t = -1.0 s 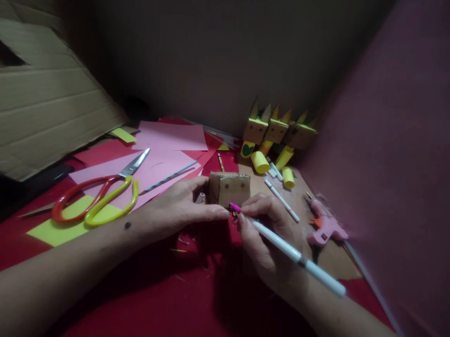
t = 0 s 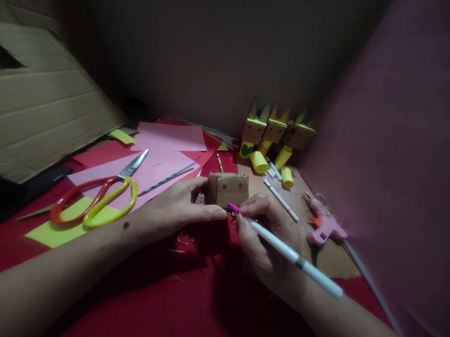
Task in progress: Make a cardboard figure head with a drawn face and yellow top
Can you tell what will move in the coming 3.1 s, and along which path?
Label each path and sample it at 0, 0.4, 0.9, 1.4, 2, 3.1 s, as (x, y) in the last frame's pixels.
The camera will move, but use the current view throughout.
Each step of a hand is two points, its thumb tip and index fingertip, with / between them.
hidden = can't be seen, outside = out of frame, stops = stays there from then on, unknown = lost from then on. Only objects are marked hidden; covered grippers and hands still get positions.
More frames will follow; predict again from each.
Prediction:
white marker with pink tip: (284, 249) (290, 247) (299, 251) (284, 246) (285, 247) (295, 232)
left hand: (234, 212)/(234, 189) (232, 212)/(232, 191) (226, 210)/(230, 192) (233, 212)/(233, 189) (232, 214)/(232, 194) (217, 203)/(223, 198)
right hand: (242, 218)/(245, 221) (244, 219)/(248, 222) (248, 219)/(253, 226) (240, 216)/(246, 220) (241, 217)/(245, 222) (252, 208)/(254, 210)

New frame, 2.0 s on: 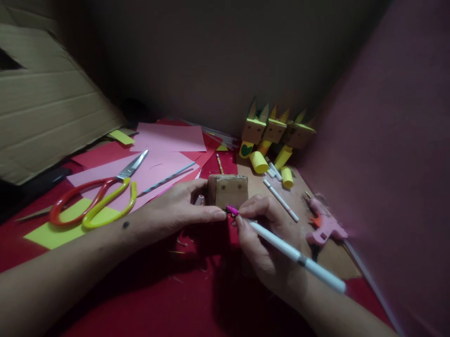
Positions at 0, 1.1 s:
white marker with pink tip: (285, 247) (294, 233)
left hand: (231, 214)/(232, 195) (217, 204)/(222, 199)
right hand: (240, 217)/(245, 222) (251, 208)/(254, 210)

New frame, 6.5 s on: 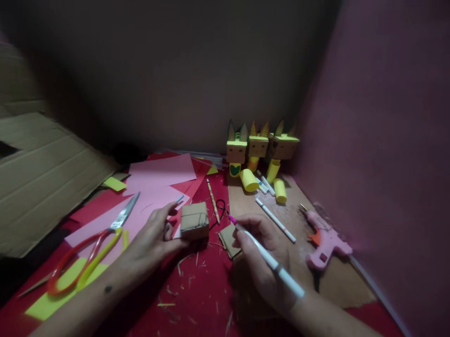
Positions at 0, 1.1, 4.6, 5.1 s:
white marker with pink tip: (265, 255) (254, 262) hidden hidden
white cap of pink marker: (168, 230) (197, 277) hidden hidden
left hand: (188, 229)/(177, 201) (198, 278)/(208, 242) unknown
right hand: (239, 234)/(236, 227) (225, 267)/(234, 274) (265, 183)/(260, 181) (213, 251)/(209, 229)

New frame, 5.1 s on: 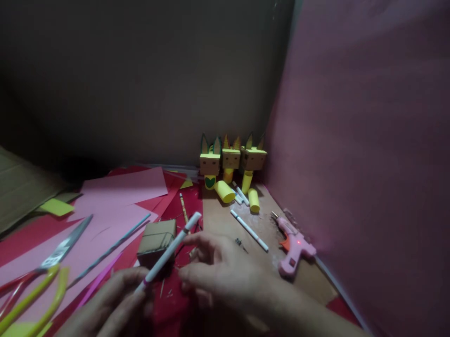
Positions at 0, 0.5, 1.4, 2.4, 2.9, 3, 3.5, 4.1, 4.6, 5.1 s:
white marker with pink tip: hidden (211, 275) (215, 331) (230, 241) (223, 246) (217, 254) (212, 259) (206, 295) (209, 295) (212, 303)
white marker with green tip: (250, 230) (250, 230) (250, 230) (250, 230) (250, 230) (250, 230) (250, 230) (250, 230) (250, 230) (245, 219)
white cap of pink marker: hidden (164, 314) outside (226, 275) (208, 279) (203, 294) (192, 297) (167, 331) (169, 319) (184, 313)
right hand: (176, 278)/(175, 252) (159, 306)/(172, 298) outside (213, 246)/(230, 252) (209, 271)/(216, 258) (206, 280)/(211, 265) (201, 285)/(202, 275) (180, 335)/(176, 319) (219, 273)/(204, 266) (251, 221)/(244, 210)

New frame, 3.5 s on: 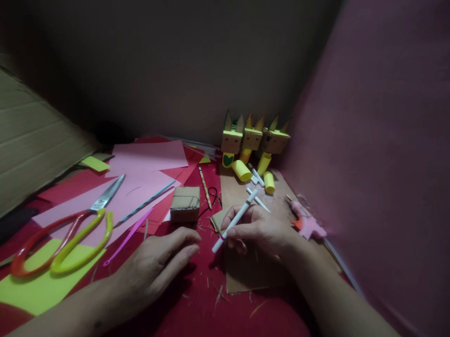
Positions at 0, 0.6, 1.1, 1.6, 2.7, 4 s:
white marker with pink tip: (235, 221) (231, 246) (231, 248) (230, 257) outside (256, 227)
white marker with green tip: (262, 204) (262, 204) (262, 204) (261, 196) (273, 216) (286, 203)
white cap of pink marker: (217, 246) (199, 265) (198, 259) (206, 259) hidden hidden
left hand: (193, 247)/(202, 248) (205, 272)/(204, 273) (202, 261)/(203, 271) (208, 257)/(205, 262) outside (241, 244)/(248, 241)
right hand: (225, 239)/(225, 232) (215, 266)/(207, 258) (238, 234)/(225, 227) (266, 199)/(259, 188) (267, 198)/(274, 222) (276, 186)/(263, 184)

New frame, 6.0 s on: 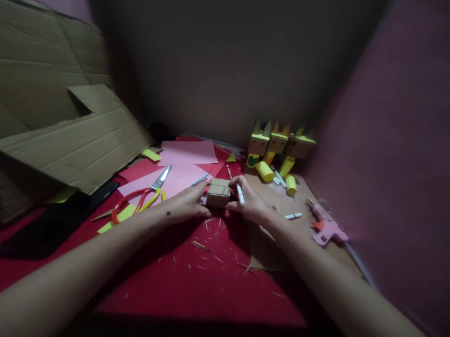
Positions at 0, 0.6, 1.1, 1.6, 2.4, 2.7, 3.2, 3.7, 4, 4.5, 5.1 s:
small cardboard box head with drawn face: (219, 193) (240, 187) (247, 188) (251, 186) (235, 189) stops
white marker with green tip: (240, 194) (269, 185) (278, 188) (281, 188) (311, 224) (284, 227) (288, 222) (284, 225) (282, 229) (279, 231) (277, 230)
white cap of green marker: (205, 199) (215, 200) (226, 200) hidden hidden hidden hidden hidden hidden (214, 202) (213, 202)
left hand: (214, 211)/(218, 185) (236, 200)/(235, 199) (247, 207)/(246, 199) unknown
right hand: (225, 206)/(231, 186) (251, 193)/(253, 180) (260, 192)/(264, 179) (264, 190)/(265, 180) (284, 193)/(270, 185) (259, 217)/(259, 204) (262, 210)/(261, 202) (256, 210)/(258, 208) (253, 214)/(254, 212) (250, 215)/(250, 212) (251, 215)/(249, 212)

